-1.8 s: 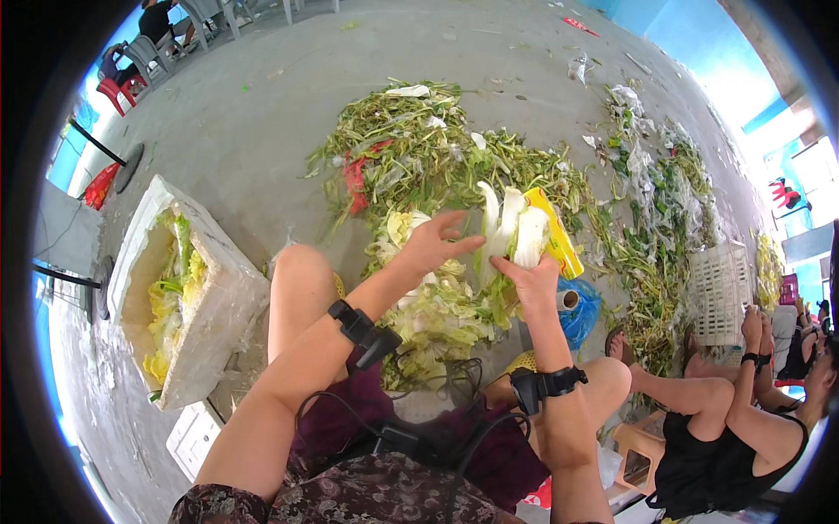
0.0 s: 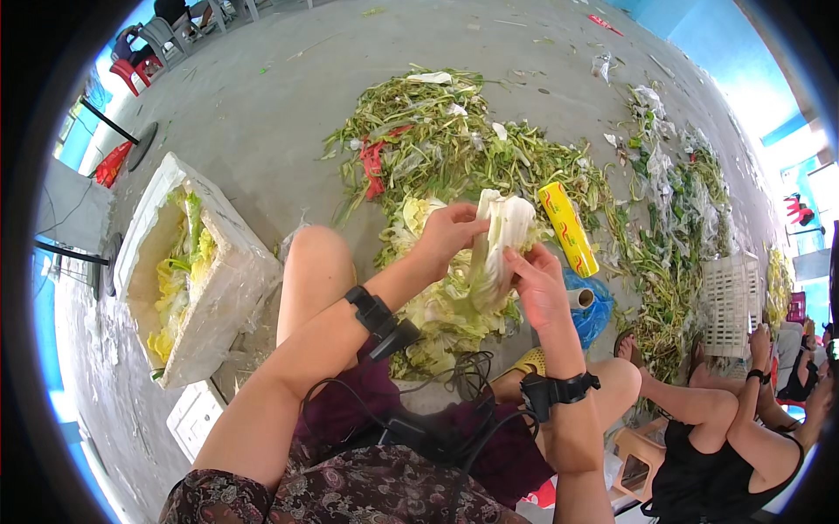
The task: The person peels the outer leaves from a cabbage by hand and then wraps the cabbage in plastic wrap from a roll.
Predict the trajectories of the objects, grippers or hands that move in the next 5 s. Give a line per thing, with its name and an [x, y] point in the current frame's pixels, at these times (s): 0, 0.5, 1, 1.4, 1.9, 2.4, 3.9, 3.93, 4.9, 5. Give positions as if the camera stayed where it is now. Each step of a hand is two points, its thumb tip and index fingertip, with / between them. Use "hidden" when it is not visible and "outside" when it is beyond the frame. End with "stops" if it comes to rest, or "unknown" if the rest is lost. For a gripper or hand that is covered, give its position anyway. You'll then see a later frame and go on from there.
pale napa cabbage: [498, 246] [498, 235] [504, 233] [510, 239] [504, 238] [488, 223] [463, 212] [464, 212] [491, 240] [488, 239]
left hand: [489, 221]/[489, 218] [485, 214]/[485, 201] [495, 225]/[500, 210] [497, 221]/[504, 212] [508, 237]/[506, 217] [487, 208]/[488, 205] [468, 197]/[465, 191] [469, 198]/[466, 192] [491, 221]/[494, 220] [489, 221]/[492, 220]
right hand: [511, 253]/[509, 238] [497, 258]/[504, 234] [507, 252]/[515, 226] [515, 248]/[524, 227] [508, 250]/[516, 230] [544, 237]/[534, 225] [520, 291]/[525, 269] [516, 298]/[519, 276] [532, 258]/[532, 245] [526, 273]/[525, 259]

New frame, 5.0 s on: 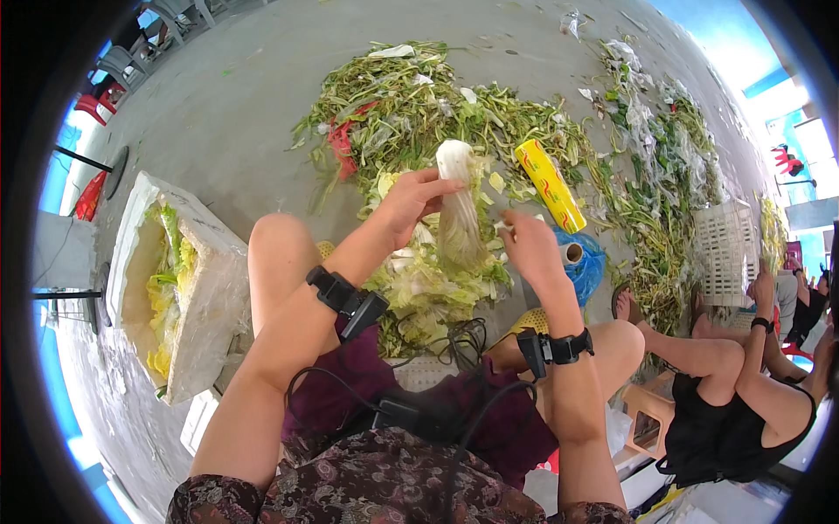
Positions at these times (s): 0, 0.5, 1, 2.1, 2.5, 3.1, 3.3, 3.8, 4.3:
pale napa cabbage: [460, 202] [456, 202] [453, 202] [445, 183] [411, 179] [417, 182] [407, 189] [418, 177] [408, 186]
left hand: [459, 183]/[462, 182] [456, 183]/[457, 184] [452, 182]/[454, 182] [436, 162]/[437, 166] [414, 154]/[411, 156] [413, 161]/[405, 159] [426, 165]/[418, 167] [424, 160]/[422, 159] [409, 164]/[398, 174]
right hand: [507, 234]/[505, 220] [501, 237]/[510, 230] [498, 249]/[501, 221] [506, 372]/[500, 367] [469, 351]/[459, 358] [546, 331]/[550, 332] [566, 358]/[581, 357] [559, 374]/[569, 373] [572, 352]/[574, 352]

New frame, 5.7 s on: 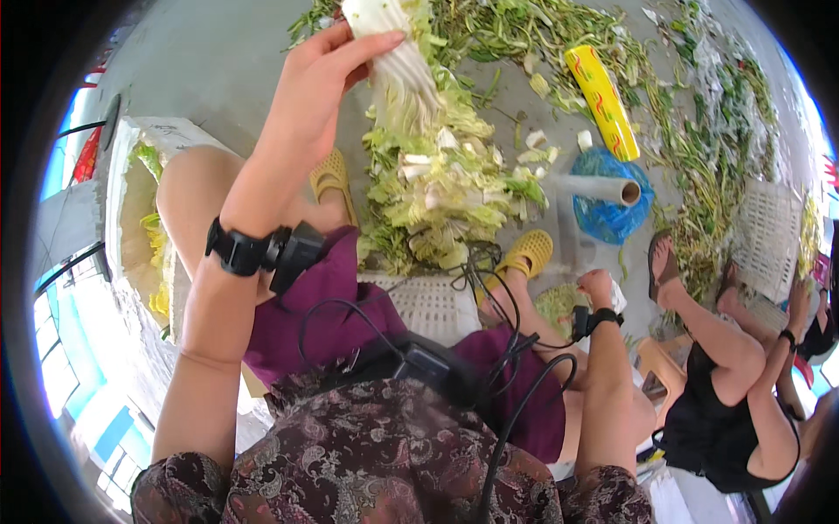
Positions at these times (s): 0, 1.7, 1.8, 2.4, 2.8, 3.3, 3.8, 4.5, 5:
pale napa cabbage: [400, 63] [372, 81] [382, 78] [416, 62] [416, 57] [412, 49] [447, 85] [443, 104] [430, 92]
roll of clear plastic wrap: [593, 189] [593, 189] [593, 189] [593, 189] [588, 193] [559, 151] [626, 139] [665, 204] [578, 176]
left hand: [391, 39]/[400, 34] [396, 48]/[400, 45] [386, 53]/[389, 50] [420, 28]/[426, 27] [421, 43]/[419, 24] [417, 31]/[418, 14] [442, 52]/[461, 49] [441, 78]/[452, 64] [429, 64]/[440, 53]
right hand: [584, 282]/[587, 285] [584, 309]/[584, 297] [575, 299]/[576, 288] [630, 211]/[653, 178] [602, 196]/[618, 178] [601, 145]/[625, 118] [737, 136]/[721, 114] [775, 105]/[721, 56] [696, 55]/[647, 37]

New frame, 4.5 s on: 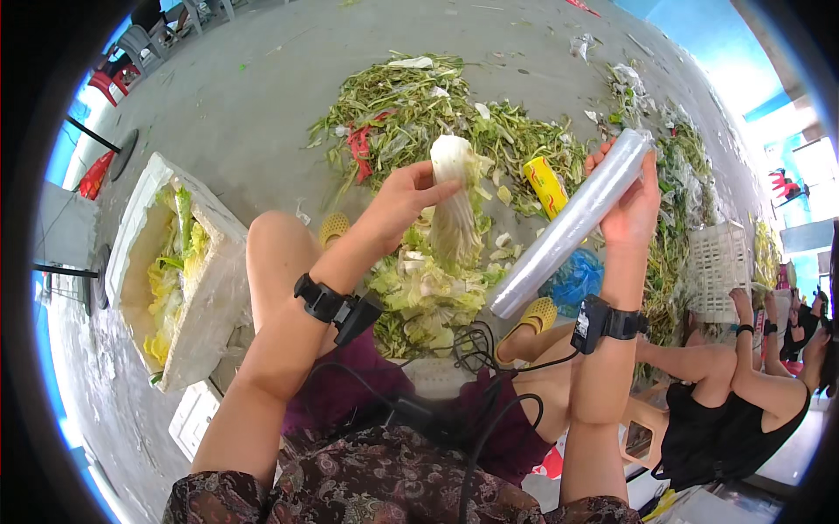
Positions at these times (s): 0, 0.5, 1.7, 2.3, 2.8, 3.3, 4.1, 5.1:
pale napa cabbage: [456, 199] [447, 192] [481, 209] [461, 194] [427, 166] [424, 163] [474, 170] [431, 148]
roll of clear plastic wrap: [572, 223] [523, 212] [541, 200] [529, 186] [526, 170] [469, 251] [463, 275] [481, 257]
left hand: [458, 183]/[461, 175] [450, 175]/[452, 168] [486, 218]/[485, 210] [450, 177]/[451, 185] [411, 149]/[421, 159] [406, 135]/[410, 142] [469, 156]/[470, 161] [432, 142]/[431, 144]
right hand: [651, 154]/[614, 141] [599, 147]/[570, 145] [638, 169]/[622, 175] [617, 165]/[605, 168] [623, 153]/[623, 155] [511, 318]/[488, 264] [472, 210]/[440, 234] [455, 232]/[459, 228]

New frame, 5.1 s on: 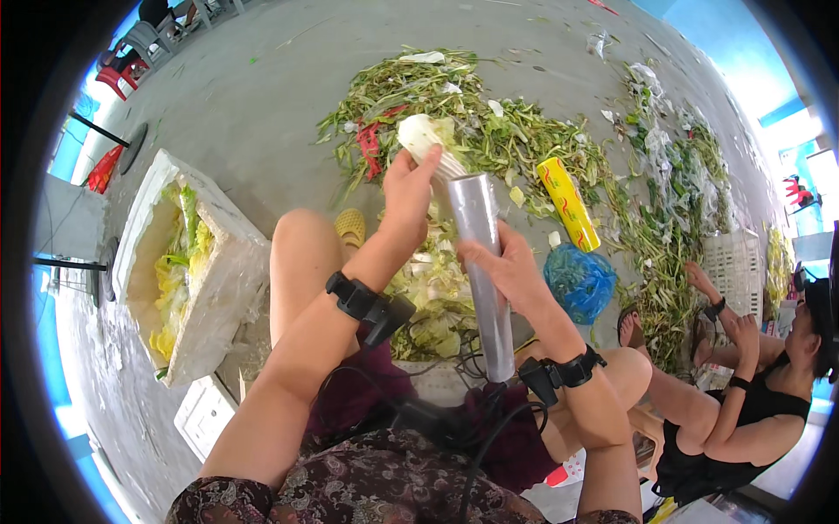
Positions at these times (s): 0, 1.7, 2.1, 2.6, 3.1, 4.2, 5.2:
pale napa cabbage: [437, 152] [521, 273] [523, 276] [528, 274] [527, 273] [529, 263] [542, 276]
roll of clear plastic wrap: [485, 275] [549, 216] [544, 215] [546, 208] [545, 206] [544, 195] [575, 215]
left hand: [437, 147]/[437, 147] [519, 275]/[539, 245] [531, 276]/[545, 253] [533, 264]/[546, 245] [532, 263]/[544, 227] [530, 253]/[544, 223] [540, 270]/[557, 248]
right hand: [459, 244]/[465, 238] [556, 195]/[562, 193] [561, 189]/[557, 186] [574, 188]/[584, 194] [590, 195]/[590, 198] [583, 185]/[574, 195] [597, 191]/[584, 191]

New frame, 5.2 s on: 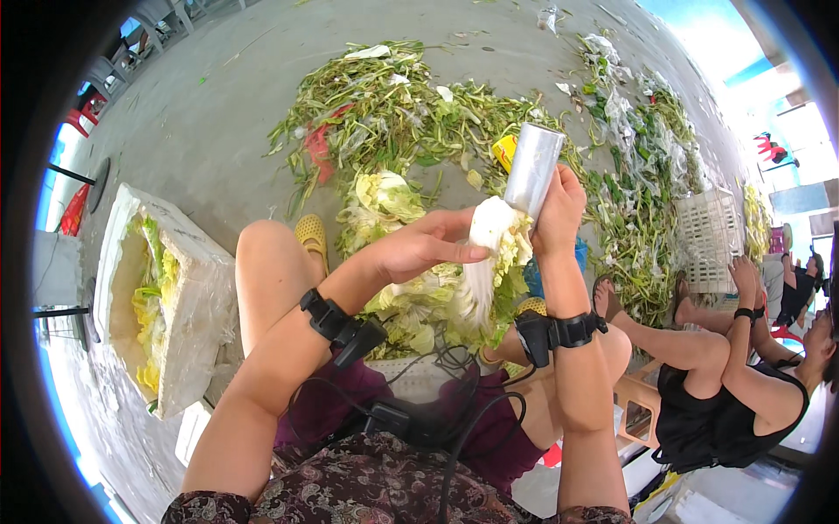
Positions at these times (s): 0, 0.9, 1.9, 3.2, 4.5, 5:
pale napa cabbage: [492, 259] [492, 261] [487, 243] [447, 219] [454, 211] [449, 211]
roll of clear plastic wrap: [527, 191] [504, 183] [509, 173] [490, 222] [509, 237] [513, 250]
left hand: [487, 254]/[506, 228] [487, 253]/[508, 214] [474, 231]/[494, 202] [401, 181]/[443, 155] [451, 212]/[464, 180] [448, 221]/[456, 193]
right hand: [548, 163]/[534, 165] [528, 162]/[529, 178] [530, 162]/[516, 174] [508, 163]/[490, 180] [484, 212]/[495, 183] [479, 250]/[480, 212]

